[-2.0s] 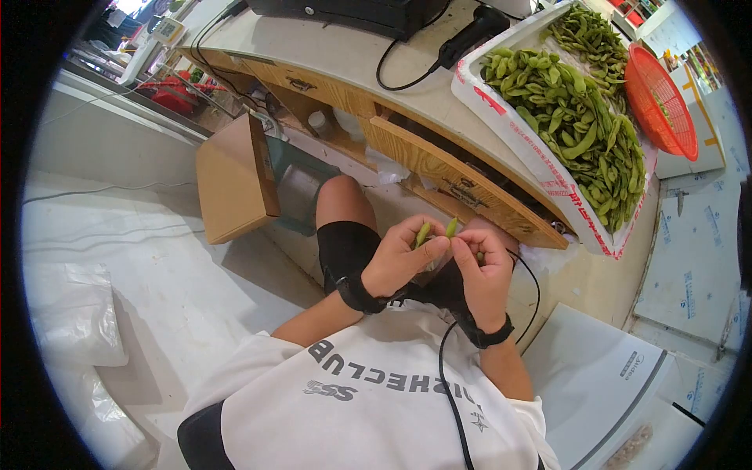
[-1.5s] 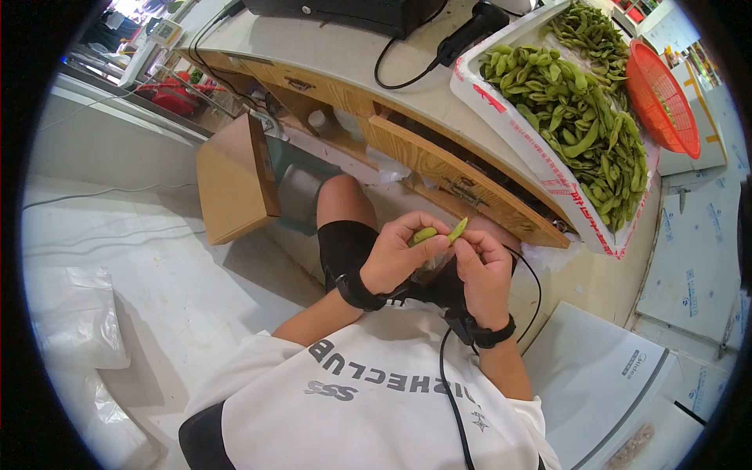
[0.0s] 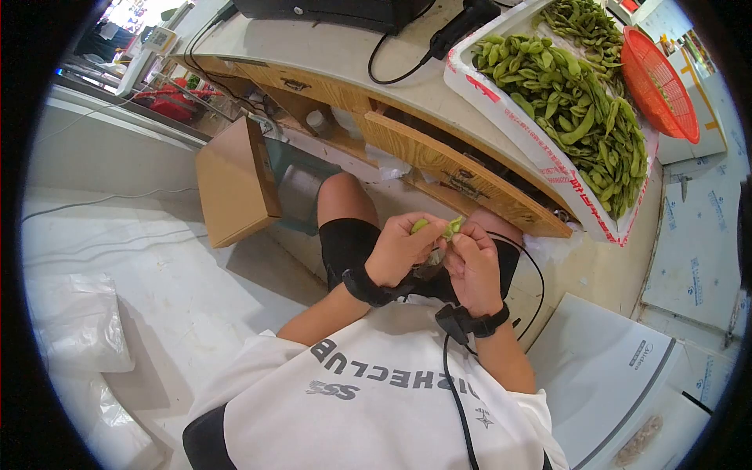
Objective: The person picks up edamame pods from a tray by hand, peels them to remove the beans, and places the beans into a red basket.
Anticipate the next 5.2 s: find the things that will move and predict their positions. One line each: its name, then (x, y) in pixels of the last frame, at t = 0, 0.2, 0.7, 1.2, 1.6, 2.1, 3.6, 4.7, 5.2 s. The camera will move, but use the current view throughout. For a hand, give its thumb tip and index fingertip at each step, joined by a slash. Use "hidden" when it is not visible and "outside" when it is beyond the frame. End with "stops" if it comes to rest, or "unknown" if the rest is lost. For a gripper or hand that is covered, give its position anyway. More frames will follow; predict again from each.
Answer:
green edamame pod: (454, 227) (452, 232) (451, 237) (449, 237) (447, 244) (441, 238) hidden hidden hidden
green edamame pod: (419, 226) (421, 233) (424, 236) (418, 230) (419, 233) (407, 225) (451, 241) (453, 227) (456, 231)
left hand: (438, 230)/(445, 232) (441, 232)/(446, 227) (443, 234)/(441, 223) (439, 229)/(431, 221) (441, 232)/(436, 224) (430, 225)/(424, 218) (432, 222)/(451, 239) (439, 238)/(438, 233) (446, 242)/(445, 234)
right hand: (458, 234)/(455, 237) (459, 231)/(456, 238) (459, 233)/(452, 242) (441, 241)/(444, 229) (459, 231)/(451, 232) (465, 238)/(456, 243) (450, 247)/(445, 239) (458, 235)/(452, 234) (461, 237)/(459, 237)

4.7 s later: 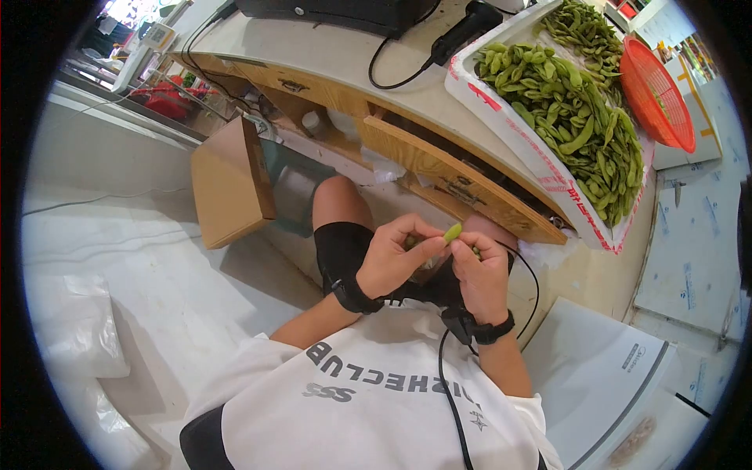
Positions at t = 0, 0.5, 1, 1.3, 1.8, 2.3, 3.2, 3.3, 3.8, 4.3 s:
green edamame pod: (451, 234) (455, 238) (445, 239) (446, 238) (444, 238) (444, 236) (440, 259) (443, 259) (442, 256) (425, 284)
left hand: (438, 245)/(436, 239) (445, 249)/(444, 241) (436, 239)/(438, 237) (438, 248)/(440, 235) (436, 250)/(439, 240) (431, 236)/(434, 231) (435, 251)/(427, 241) (435, 252)/(426, 242) (434, 256)/(428, 246) (419, 278)/(418, 267)
right hand: (457, 242)/(451, 241) (459, 244)/(457, 244) (454, 242)/(449, 246) (458, 236)/(449, 239) (452, 240)/(442, 237) (459, 239)/(447, 238) (453, 251)/(445, 250) (465, 247)/(453, 245) (446, 254)/(439, 254) (450, 264)/(442, 270)

